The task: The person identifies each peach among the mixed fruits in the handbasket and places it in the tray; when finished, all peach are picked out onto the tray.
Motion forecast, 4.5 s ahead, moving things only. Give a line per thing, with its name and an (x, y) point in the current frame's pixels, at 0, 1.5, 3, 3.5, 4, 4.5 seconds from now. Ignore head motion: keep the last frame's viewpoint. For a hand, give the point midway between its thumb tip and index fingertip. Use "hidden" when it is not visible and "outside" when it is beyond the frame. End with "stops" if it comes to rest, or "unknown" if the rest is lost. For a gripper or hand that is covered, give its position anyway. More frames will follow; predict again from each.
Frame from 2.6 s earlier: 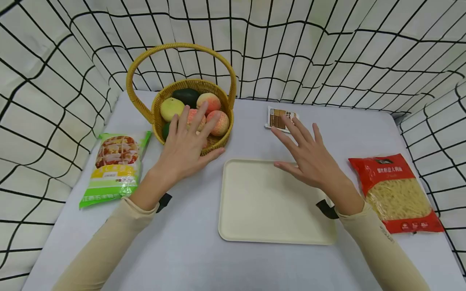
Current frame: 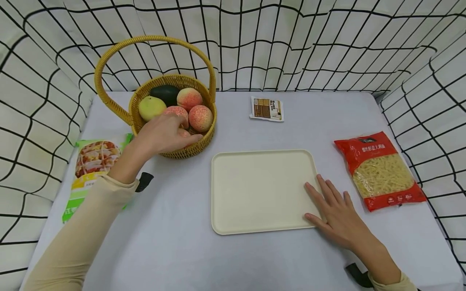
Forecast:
pink-yellow peach: (183, 136) (184, 135) (200, 141) (215, 156) (223, 165) (229, 169)
left hand: (184, 137) (186, 136) (203, 144) (217, 158) (225, 166) (230, 171)

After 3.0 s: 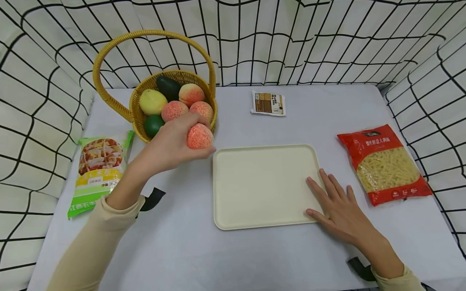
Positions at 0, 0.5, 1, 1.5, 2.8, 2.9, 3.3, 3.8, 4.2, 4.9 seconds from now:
pink-yellow peach: (199, 137) (215, 152) (223, 161) (229, 165) (234, 167) (234, 167) (232, 168) (231, 168) (230, 167) (226, 166)
left hand: (203, 140) (218, 154) (225, 162) (230, 167) (236, 168) (236, 169) (235, 170) (234, 168) (234, 165) (214, 137)

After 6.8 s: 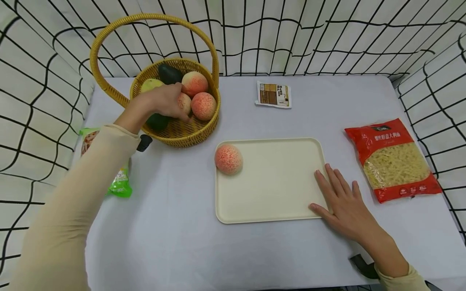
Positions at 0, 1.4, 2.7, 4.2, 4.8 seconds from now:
pink-yellow peach: (181, 104) (179, 102) (194, 114) (239, 196) (240, 201)
left hand: (180, 105) (177, 102) (195, 116) (238, 197) (238, 203)

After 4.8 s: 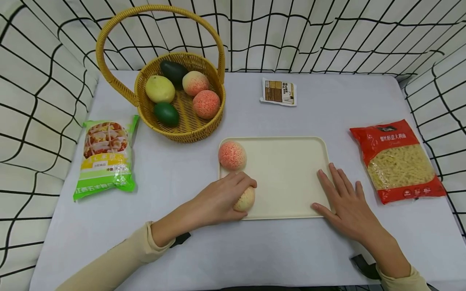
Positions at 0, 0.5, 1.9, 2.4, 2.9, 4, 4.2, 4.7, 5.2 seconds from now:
left hand: (242, 200) (245, 203) (217, 122) (207, 80) (212, 84) (221, 98) (220, 98) (209, 102) (206, 96)

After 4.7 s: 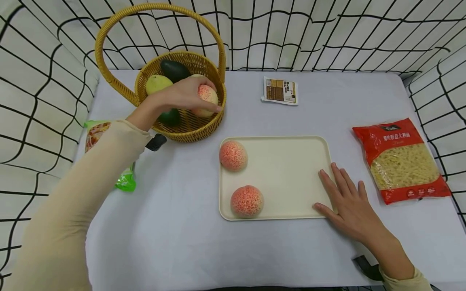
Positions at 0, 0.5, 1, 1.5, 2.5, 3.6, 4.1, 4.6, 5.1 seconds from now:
pink-yellow peach: (205, 100) (205, 96) (208, 97) (221, 105) (260, 142) (287, 182) (289, 190) (289, 198) (287, 204)
left hand: (210, 101) (207, 96) (211, 97) (225, 107) (263, 147) (287, 186) (289, 196) (287, 204) (288, 205)

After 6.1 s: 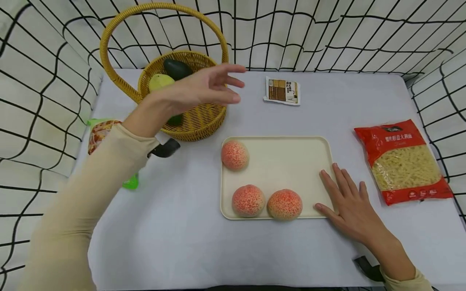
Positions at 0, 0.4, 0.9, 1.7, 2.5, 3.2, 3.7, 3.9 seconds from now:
pink-yellow peach: (201, 87) (201, 87) (201, 82) (206, 86) (207, 80) (222, 80) (243, 94) (251, 101)
left hand: (234, 87) (203, 63) (206, 67) (211, 71) (207, 78) (223, 83) (243, 99) (251, 106)

